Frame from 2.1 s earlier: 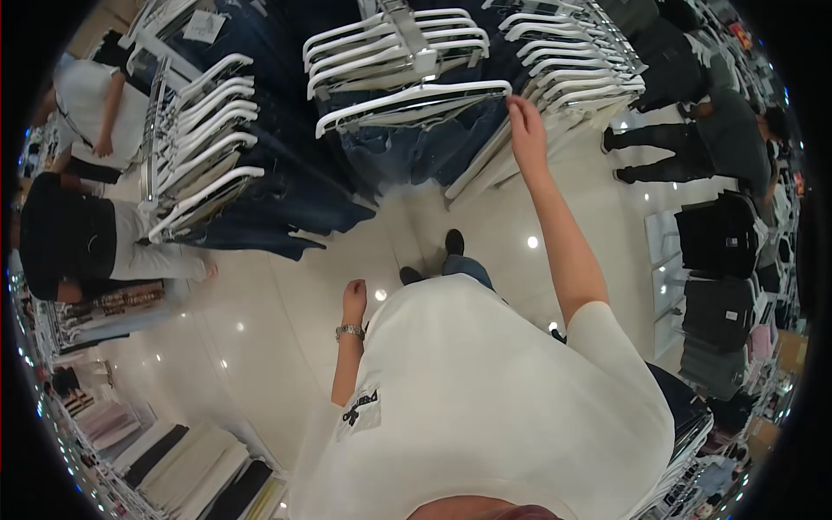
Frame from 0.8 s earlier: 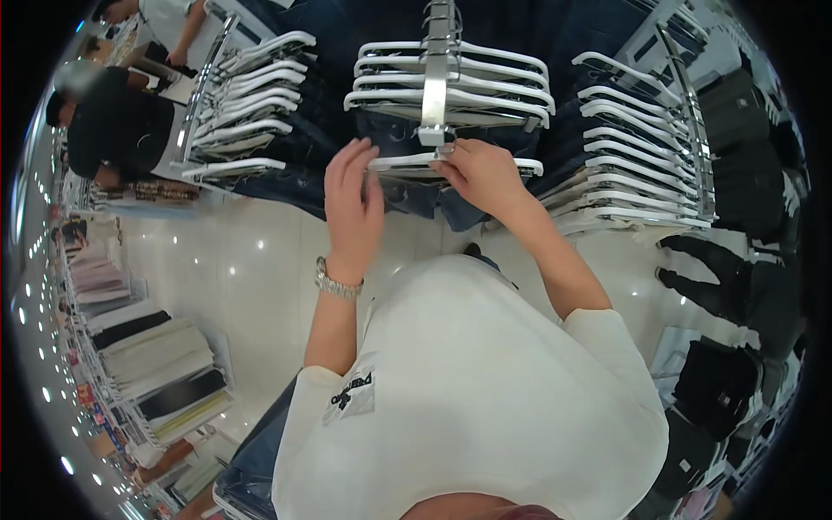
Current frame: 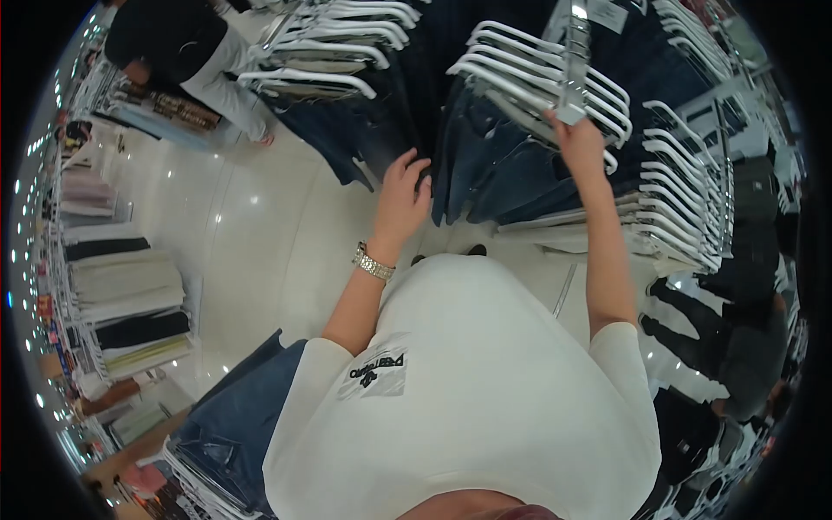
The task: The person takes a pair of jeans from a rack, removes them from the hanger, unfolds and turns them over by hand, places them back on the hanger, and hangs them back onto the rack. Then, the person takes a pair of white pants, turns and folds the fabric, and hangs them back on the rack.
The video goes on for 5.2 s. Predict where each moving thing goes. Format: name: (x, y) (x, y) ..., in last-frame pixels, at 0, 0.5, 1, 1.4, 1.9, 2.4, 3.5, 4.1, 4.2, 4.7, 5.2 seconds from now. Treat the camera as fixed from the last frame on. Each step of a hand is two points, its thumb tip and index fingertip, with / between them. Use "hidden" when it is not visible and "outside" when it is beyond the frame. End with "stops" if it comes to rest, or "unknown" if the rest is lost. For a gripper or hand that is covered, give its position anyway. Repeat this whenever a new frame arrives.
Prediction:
blue jeans on a white hanger: (501, 162) (499, 151) (494, 134) stops
blue jeans on a white hanger: (328, 127) (328, 127) (328, 127) (328, 127) (324, 118) (302, 131) (288, 162) (299, 179) (301, 178) (301, 143) (301, 130)
blue jeans with beige inner waistband: (380, 91) (380, 91) (380, 91) (380, 91) (380, 91) (380, 91) (331, 116) (351, 130) (354, 127) (295, 107) (302, 95)
white clip hanger: (325, 48) (325, 48) (325, 48) (325, 48) (325, 48) (325, 48) (323, 63) (327, 58) (326, 57) (270, 64) (286, 56)
left hand: (426, 180)/(426, 162) (370, 244)/(371, 234) (366, 235)/(369, 225) (358, 204)/(360, 194) (342, 204)/(342, 193) (322, 173)/(317, 157) (276, 195)/(279, 181) (282, 195)/(283, 181) (286, 194)/(287, 180) (300, 192)/(300, 174) (312, 188)/(314, 167)
right hand: (552, 115)/(555, 113) (549, 107)/(560, 96) (496, 208)/(502, 192) (448, 195)/(453, 181) (365, 144)/(370, 134) (327, 193)/(327, 187) (359, 153)/(366, 147) (403, 142)/(403, 144) (397, 144)/(398, 146) (345, 93)/(340, 83) (297, 56)/(313, 51)

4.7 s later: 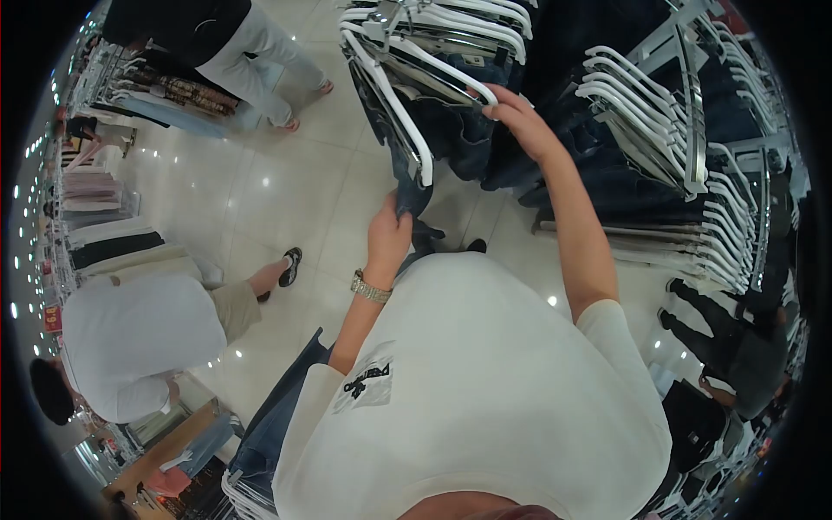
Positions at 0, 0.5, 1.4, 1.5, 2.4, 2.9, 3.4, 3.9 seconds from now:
blue jeans on a white hanger: (397, 149) (400, 134) (420, 125) (425, 133) (421, 126) (425, 108) (406, 93) (406, 93)
blue jeans with beige inner waistband: (455, 127) (428, 103) (484, 165) (517, 203) (554, 303) (522, 254) (549, 390) (559, 414)
white clip hanger: (435, 62) (414, 47) (496, 135) (542, 175) (590, 283) (560, 265) (617, 408) (634, 405)
left hand: (406, 213)/(400, 190) (418, 207)/(417, 182) (371, 107)/(375, 82) (377, 79)/(377, 53) (396, 71)/(391, 64) (392, 60)/(383, 39) (485, 243)/(484, 236) (462, 271)/(459, 267)
right hand: (487, 109)/(471, 92) (407, 44)/(422, 41) (547, 197)/(551, 210) (569, 231)/(570, 247) (602, 320)/(609, 331) (584, 297)/(589, 311) (629, 337)/(646, 328) (628, 323)/(643, 311)

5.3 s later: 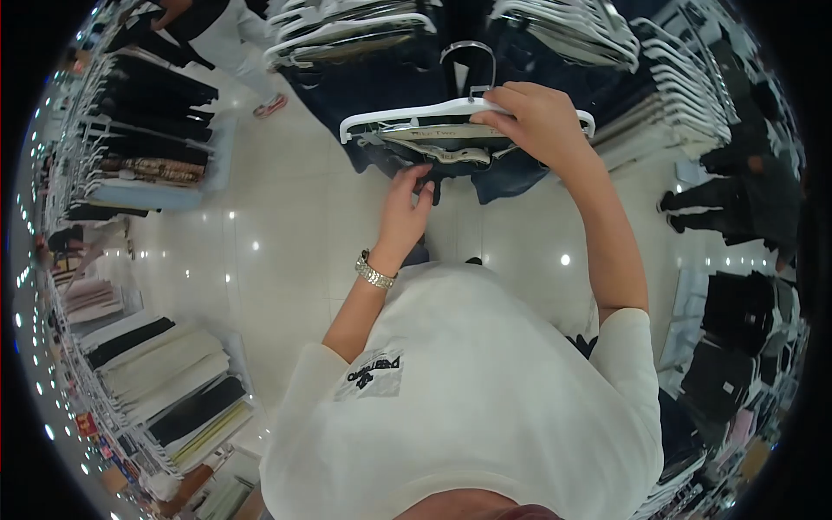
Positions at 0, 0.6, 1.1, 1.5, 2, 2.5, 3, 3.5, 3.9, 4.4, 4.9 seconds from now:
blue jeans with beige inner waistband: (455, 161) (332, 100) (324, 88) (332, 92) (354, 92) (354, 91) (339, 93) (343, 97) (348, 101) (343, 125) (357, 143)
white clip hanger: (465, 107) (323, 45) (316, 40) (315, 37) (337, 44) (340, 47) (337, 44) (324, 42) (329, 46) (325, 40) (325, 40)
left hand: (429, 186)/(430, 169) (329, 137)/(331, 125) (324, 125)/(327, 115) (288, 97)/(285, 87) (333, 94)/(335, 78) (339, 84)/(340, 70) (370, 100)/(370, 84) (380, 103)/(377, 92) (381, 123)/(383, 121) (360, 148)/(363, 150) (324, 119)/(328, 115)
right hand: (484, 119)/(493, 102) (336, 53)/(350, 41) (333, 50)/(352, 44) (379, 42)/(391, 36) (405, 72)/(413, 66) (409, 80)/(414, 84) (411, 78)/(420, 73) (401, 73)/(411, 72) (416, 65)/(418, 69) (384, 131)/(397, 115) (381, 155)/(386, 154)

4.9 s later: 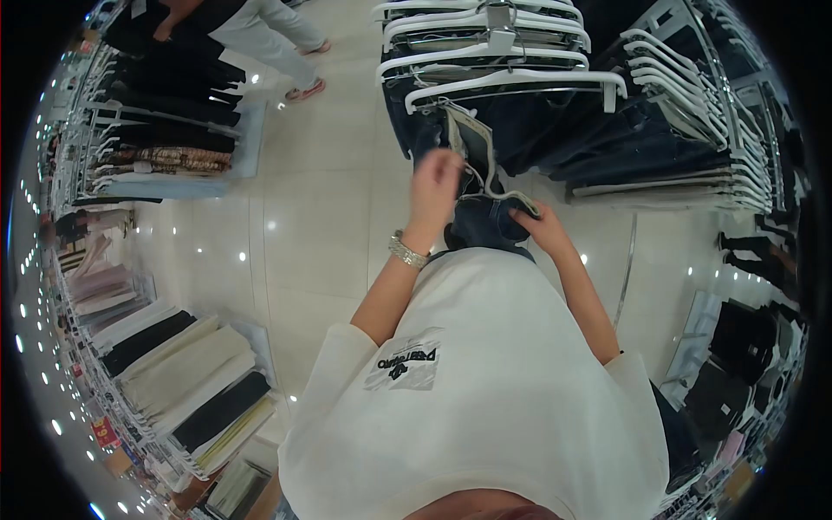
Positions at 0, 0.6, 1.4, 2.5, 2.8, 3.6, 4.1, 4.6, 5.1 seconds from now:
blue jeans with beige inner waistband: (478, 188) (511, 202) (608, 258) (636, 308) (636, 306) (597, 307) (599, 317) stops
left hand: (457, 163)/(455, 155) (455, 124)/(452, 111) (538, 188)/(529, 182) (604, 279)/(601, 277) (619, 297)/(623, 286) (556, 298)/(573, 279) (506, 274)/(534, 261) (518, 278)/(535, 263) (519, 279)/(536, 265)
right hand: (510, 211)/(509, 207) (550, 225)/(544, 225) (633, 280)/(623, 265) (683, 301)/(672, 294) (682, 294)/(671, 286) (636, 304)/(629, 299) (668, 299)/(656, 296) (675, 306)/(659, 292) (675, 303)/(659, 290)

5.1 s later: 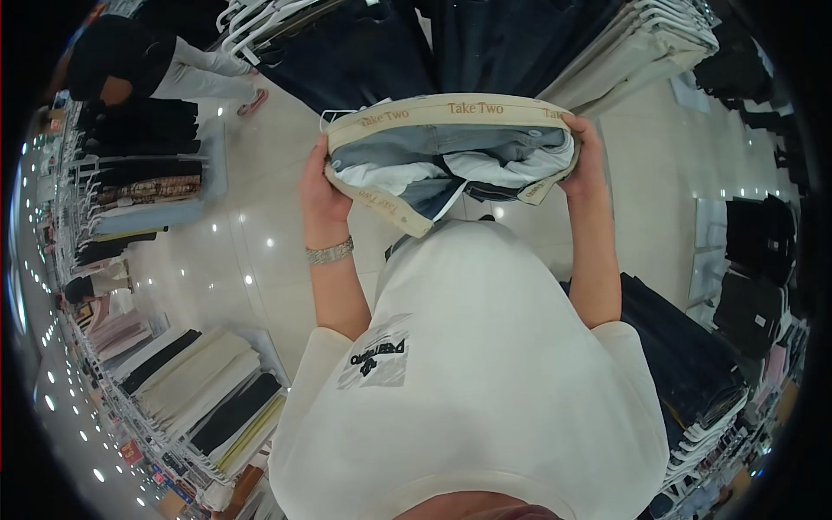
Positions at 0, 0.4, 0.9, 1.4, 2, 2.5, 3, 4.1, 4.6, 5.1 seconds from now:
blue jeans with beige inner waistband: (449, 156) (469, 157) (508, 169) (499, 176) (495, 180) (498, 180) (499, 180) (488, 177) (466, 174) (468, 161)
left hand: (319, 140)/(344, 127) (390, 137)/(364, 113) (491, 154)/(493, 134) (474, 150)/(468, 171) (460, 154)/(477, 170) (463, 162)/(472, 180) (464, 161)/(478, 169) (448, 152)/(443, 159) (425, 146)/(433, 127) (402, 147)/(414, 119)
right hand: (567, 116)/(534, 109) (552, 115)/(516, 113) (557, 118)/(531, 119) (550, 123)/(528, 128) (537, 122)/(514, 134) (539, 120)/(516, 133) (541, 121)/(517, 133) (547, 133)/(530, 143) (506, 164)/(509, 168) (549, 151)/(530, 117)

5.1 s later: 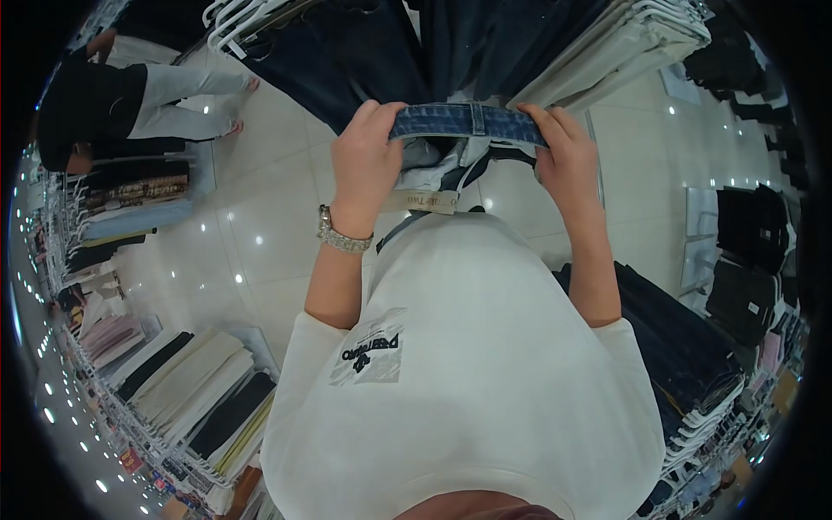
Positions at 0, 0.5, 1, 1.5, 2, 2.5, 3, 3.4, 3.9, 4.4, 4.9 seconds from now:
blue jeans with beige inner waistband: (462, 149) (459, 163) (470, 179) (468, 176) (470, 167) (476, 166) (460, 155) (448, 149) stops
left hand: (394, 137)/(406, 108) (421, 147)/(422, 136) (426, 160)/(411, 175) (430, 168)/(425, 179) (421, 160)/(422, 149) (424, 164)/(414, 151) (360, 154)/(356, 150) (334, 160)/(325, 144) (334, 152)/(340, 135) (328, 153)/(336, 137) (335, 154)/(345, 141)
right hand: (543, 139)/(524, 105) (506, 145)/(495, 124) (519, 148)/(519, 159) (518, 143)/(503, 147) (508, 138)/(503, 149) (521, 149)/(517, 157) (563, 152)/(549, 135) (577, 164)/(567, 137) (572, 150)/(559, 133) (568, 137)/(555, 129) (553, 137)/(545, 135)

